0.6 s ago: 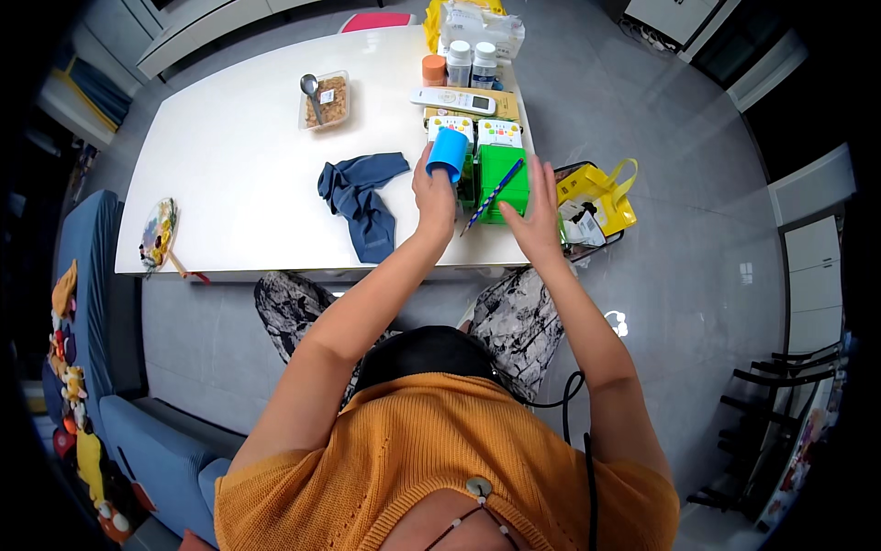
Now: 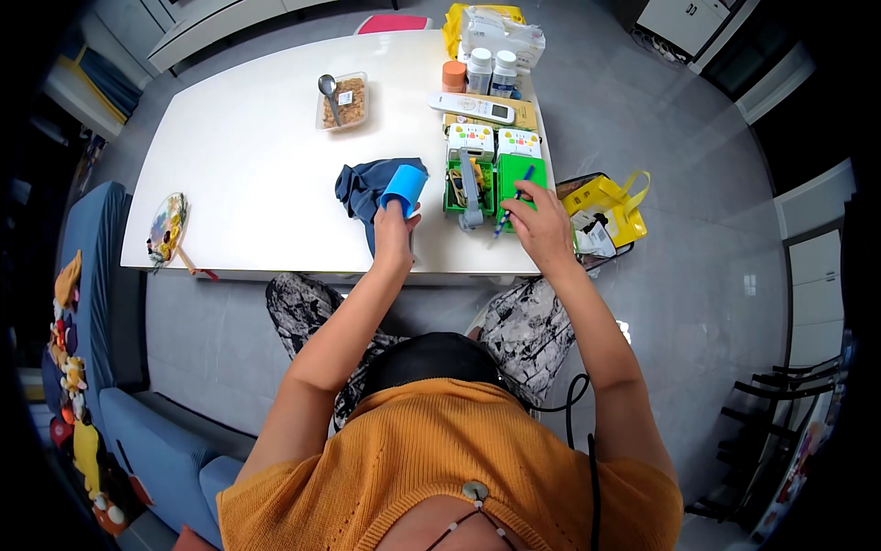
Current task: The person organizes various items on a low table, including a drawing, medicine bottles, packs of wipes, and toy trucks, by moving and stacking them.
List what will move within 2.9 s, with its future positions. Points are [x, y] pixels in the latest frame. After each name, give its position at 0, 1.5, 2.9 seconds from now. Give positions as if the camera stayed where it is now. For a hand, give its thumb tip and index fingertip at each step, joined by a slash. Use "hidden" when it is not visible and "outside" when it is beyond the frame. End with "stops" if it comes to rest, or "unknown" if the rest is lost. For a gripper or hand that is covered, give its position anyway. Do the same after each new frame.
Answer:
blue plastic cup: [403, 189] [426, 195] [504, 143]
blue striped pencil: [515, 200] [489, 169] hidden
left hand: [395, 196]/[406, 190] [420, 203]/[424, 187] [486, 194]/[470, 175]
right hand: [516, 216]/[509, 203] [492, 184]/[489, 157] [521, 135]/[514, 123]

